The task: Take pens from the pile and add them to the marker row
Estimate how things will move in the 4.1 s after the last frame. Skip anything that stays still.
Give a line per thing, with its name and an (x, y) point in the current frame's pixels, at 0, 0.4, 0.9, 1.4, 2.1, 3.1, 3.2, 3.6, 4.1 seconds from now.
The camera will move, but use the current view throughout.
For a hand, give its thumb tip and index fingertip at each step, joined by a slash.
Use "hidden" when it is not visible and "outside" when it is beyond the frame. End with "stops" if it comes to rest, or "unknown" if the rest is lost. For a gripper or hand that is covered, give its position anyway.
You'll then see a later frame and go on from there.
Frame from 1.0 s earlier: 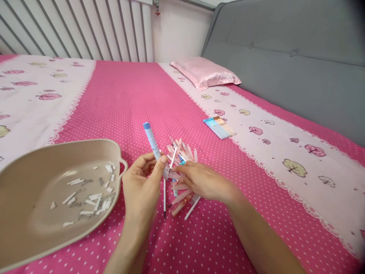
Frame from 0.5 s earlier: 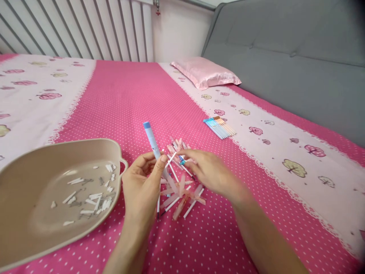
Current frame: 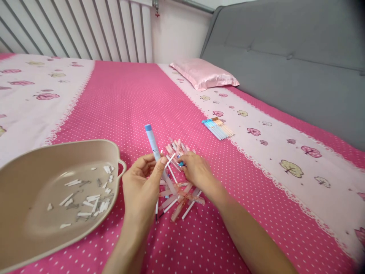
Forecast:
light blue pen: (155, 148) (171, 152) (185, 161) (189, 167) stops
small blue pen cap: (181, 163) (189, 157) (209, 143) (220, 143) (216, 146) (205, 145) stops
left hand: (168, 159)/(162, 156) (183, 166)/(177, 163) (188, 172)/(186, 173) (188, 174)/(187, 174) (188, 174)/(189, 173) (189, 175)/(184, 177) (189, 176)/(184, 179) stops
right hand: (184, 166)/(178, 164) (181, 164)/(177, 165) (204, 145)/(200, 141) (221, 145)/(215, 134) (216, 145)/(212, 141) (206, 145)/(201, 146) stops

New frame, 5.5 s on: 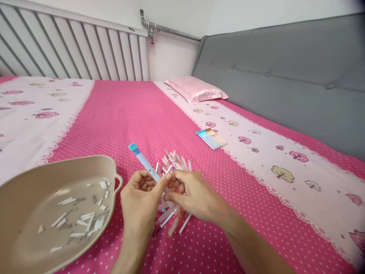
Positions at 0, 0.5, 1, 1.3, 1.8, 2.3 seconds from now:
light blue pen: (149, 167) (188, 136) (203, 139) stops
small blue pen cap: (133, 147) (179, 116) (195, 128) (193, 130) (196, 133) (196, 133)
left hand: (172, 177)/(155, 176) (170, 171)/(161, 169) (170, 172)/(161, 170) (170, 173)/(162, 171) (171, 173)/(163, 171) (174, 175)/(167, 173)
right hand: (167, 197)/(168, 193) (196, 155)/(196, 154) (212, 150)/(211, 149) stops

